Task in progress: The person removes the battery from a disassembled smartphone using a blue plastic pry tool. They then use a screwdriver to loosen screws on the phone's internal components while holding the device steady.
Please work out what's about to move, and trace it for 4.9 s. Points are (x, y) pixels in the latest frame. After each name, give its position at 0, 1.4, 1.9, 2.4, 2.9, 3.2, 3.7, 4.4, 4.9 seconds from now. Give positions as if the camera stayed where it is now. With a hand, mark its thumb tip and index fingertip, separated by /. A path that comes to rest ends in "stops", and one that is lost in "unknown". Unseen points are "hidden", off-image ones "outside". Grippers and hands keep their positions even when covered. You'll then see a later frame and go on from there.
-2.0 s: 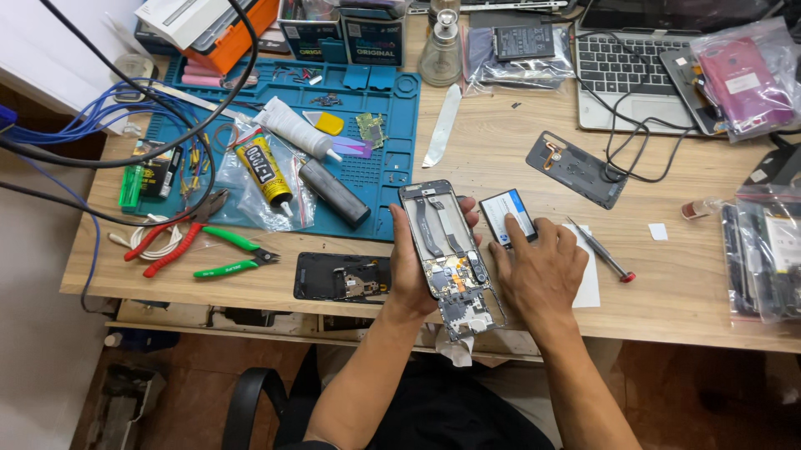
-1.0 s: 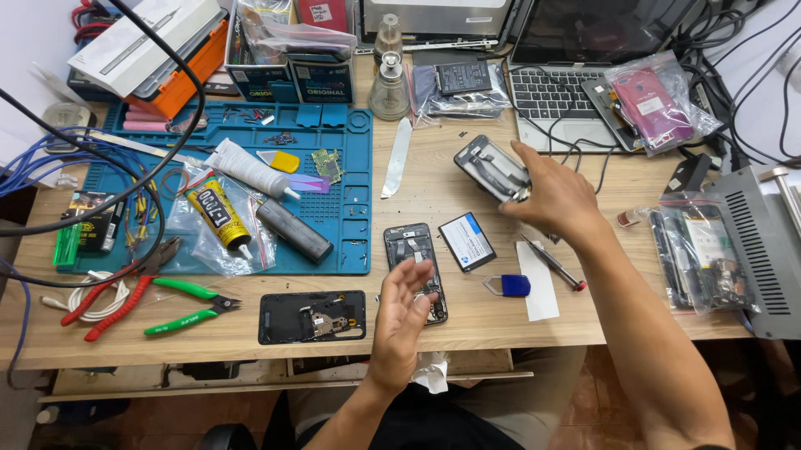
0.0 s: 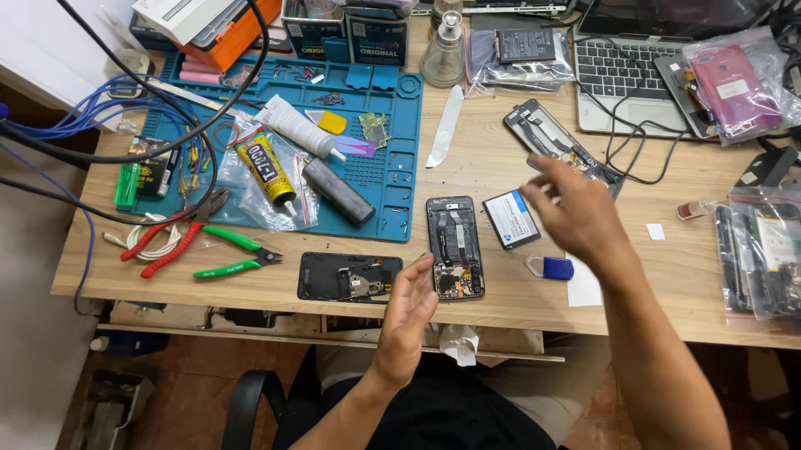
opened black smartphone with battery: (454, 247) (457, 259) (463, 265) (461, 271) (461, 278) (465, 285) (466, 285) (480, 247) (483, 260)
blue pry tool with metal tip: (551, 267) (551, 267) (548, 265) (550, 270) (560, 281) (521, 294) (511, 296) (530, 253) (533, 265)
left hand: (433, 296)/(432, 261) (449, 238)/(458, 217) (426, 236)/(462, 223) (428, 241)/(462, 228) (429, 249)/(467, 236) (440, 260)/(479, 246) (440, 264)/(481, 250) (450, 223)/(499, 215) (451, 234)/(500, 225)
right hand: (523, 190)/(528, 161) (497, 277)/(506, 241) (552, 282)/(553, 261) (551, 278)/(551, 252) (548, 273)/(539, 267) (505, 283)/(512, 272) (501, 282)/(503, 279) (522, 246)/(525, 247) (523, 253)/(527, 255)

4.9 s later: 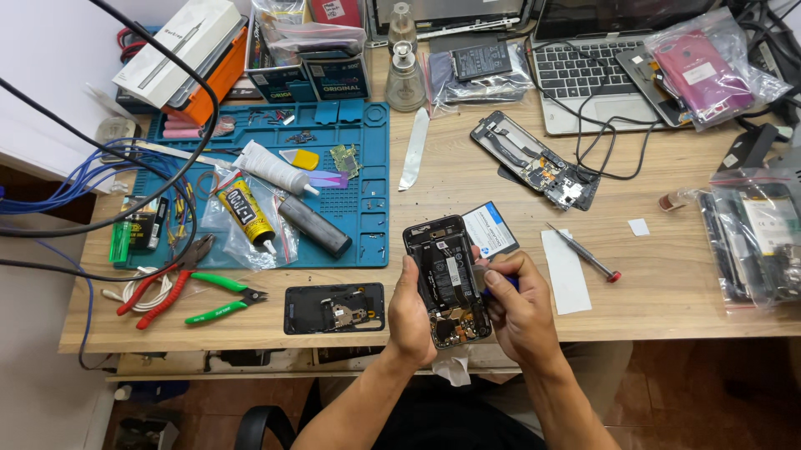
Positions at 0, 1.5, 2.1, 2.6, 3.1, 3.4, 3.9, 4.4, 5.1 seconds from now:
blue pry tool with metal tip: (501, 280) (499, 302) (496, 304) (480, 316) (475, 319) (479, 318) (477, 320) (450, 316) (445, 317)
left hand: (412, 259)/(462, 244) (409, 265)/(465, 257) (402, 254)/(448, 241) (407, 256)/(451, 249) (412, 258)/(457, 255) (410, 257)/(458, 256) (422, 268)/(463, 266) (406, 261)/(453, 253) (403, 264)/(454, 258)
right hand: (490, 269)/(494, 271) (485, 287)/(489, 285) (482, 305)/(492, 285) (470, 318)/(467, 310) (464, 318)/(460, 314) (467, 316)/(463, 312) (465, 315)/(455, 318) (453, 325)/(454, 329) (456, 328)/(448, 324)

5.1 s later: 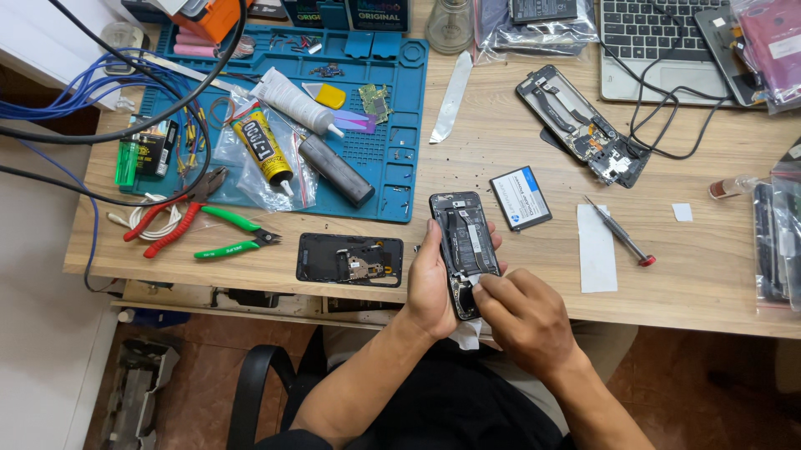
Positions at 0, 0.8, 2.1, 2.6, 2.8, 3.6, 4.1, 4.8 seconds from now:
opened black smartphone with battery: (466, 254) (467, 250) (449, 240) (456, 244) (461, 250) (465, 256) (480, 265) (478, 266)
blue pry tool with metal tip: (481, 283) (506, 293) (472, 284) (482, 294) (487, 303) (479, 302) (469, 293) (477, 300)
left hand: (431, 221)/(486, 221) (433, 230)/(482, 212) (422, 255)/(431, 213) (420, 256)/(440, 197) (410, 258)/(457, 202) (421, 272)/(451, 211) (425, 278)/(478, 219) (435, 277)/(461, 224)
right hand: (489, 295)/(478, 289) (485, 286)/(496, 275) (467, 297)/(466, 294) (472, 300)/(479, 299) (471, 300)/(479, 297) (474, 315)/(480, 308) (470, 320)/(474, 311) (471, 321)/(470, 315)

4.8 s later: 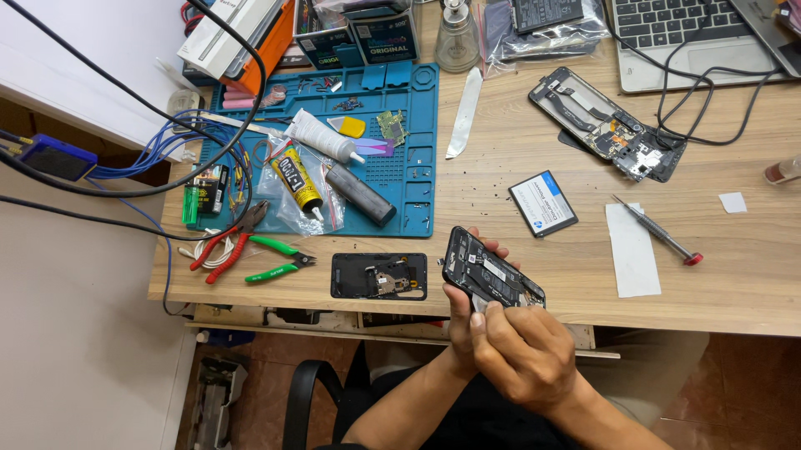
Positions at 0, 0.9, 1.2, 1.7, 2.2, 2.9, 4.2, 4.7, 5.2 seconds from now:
opened black smartphone with battery: (492, 274) (489, 263) (505, 277) (501, 259) (506, 287) (508, 295) (518, 275) (519, 277) (508, 276)
blue pry tool with metal tip: (482, 306) (523, 304) (547, 303) (535, 297) (521, 319) (512, 338) (585, 317) (581, 313) (571, 304)
left hand: (447, 287)/(474, 234) (470, 279)/(480, 221) (496, 283)/(502, 238) (515, 281)/(496, 243) (497, 324)/(484, 261) (489, 344)/(489, 253) (525, 275)/(518, 249) (525, 270)/(519, 243) (516, 271)/(509, 243)
right hand: (477, 327)/(477, 321) (505, 308)/(514, 287) (526, 294)/(531, 299) (538, 296)/(540, 294) (522, 338)/(523, 326) (512, 355)/(518, 349) (577, 343)/(568, 324) (588, 327)/(579, 321) (589, 315)/(571, 302)

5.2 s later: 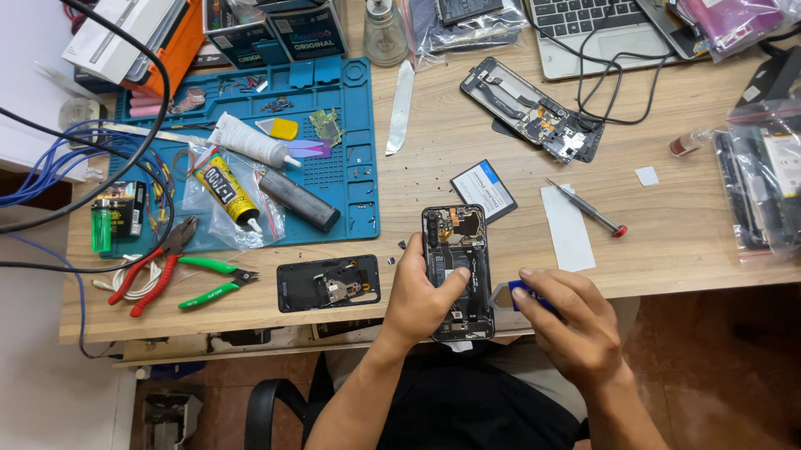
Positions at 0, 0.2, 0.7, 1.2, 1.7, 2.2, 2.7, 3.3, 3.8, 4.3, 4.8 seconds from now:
opened black smartphone with battery: (458, 273) (449, 259) (442, 269) (445, 273) (446, 273) (451, 274) (457, 280) (462, 286) (463, 282) (460, 280) (444, 258)
blue pry tool with metal tip: (518, 295) (522, 278) (521, 311) (510, 309) (520, 302) (520, 303) (521, 313) (522, 299) (523, 299) (557, 314) (552, 252)
left hand: (465, 267)/(456, 239) (455, 255)/(448, 231) (389, 249)/(468, 242) (392, 267)/(473, 247) (392, 249)/(482, 255) (401, 247)/(486, 255) (407, 259)/(493, 261) (414, 259)/(499, 262) (414, 249)/(485, 254) (409, 248)/(483, 248) (389, 226)/(457, 224)
right hand: (535, 304)/(518, 292) (515, 310)/(511, 276) (503, 305)/(509, 300) (497, 298)/(500, 295) (502, 296)/(511, 301) (502, 298)/(514, 303) (507, 293)/(510, 297) (508, 287)/(516, 292) (506, 287)/(511, 294) (553, 298)/(560, 300) (550, 249)/(551, 240)

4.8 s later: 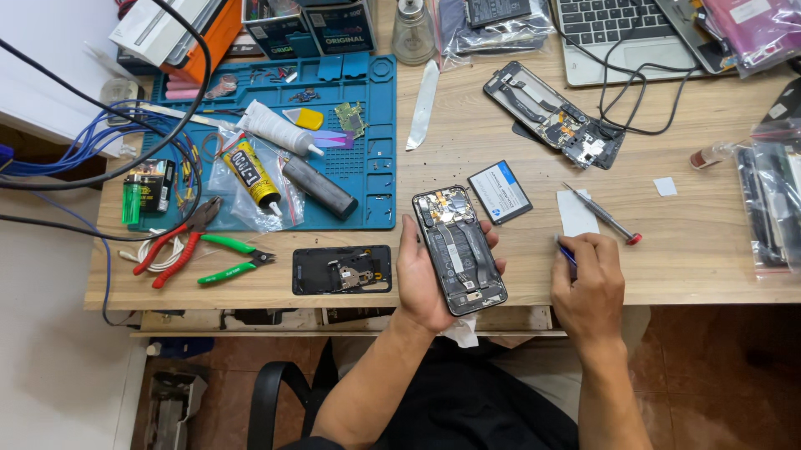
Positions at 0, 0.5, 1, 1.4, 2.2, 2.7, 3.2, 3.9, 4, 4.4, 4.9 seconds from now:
opened black smartphone with battery: (459, 250) (460, 250) (454, 249) (467, 272) (475, 279) (472, 272) stops
precision screwdriver with red cap: (603, 215) (603, 215) (603, 215) (603, 215) (603, 215) (603, 215) (604, 210) (529, 252) (526, 250) (504, 241) (511, 250)
left hand: (408, 215)/(474, 217) (410, 215)/(479, 213) (407, 216)/(468, 211) (433, 267)/(475, 242) (446, 343)/(460, 329) unknown
right hand: (565, 248)/(566, 239) (548, 256)/(551, 241) (550, 260)/(552, 245) (480, 330)/(510, 260) (507, 314)/(496, 251) (555, 242)/(565, 210) (607, 220)/(606, 212) (549, 254)/(544, 256) (547, 254)/(543, 255) (522, 249)/(515, 240) (526, 252)/(527, 234)

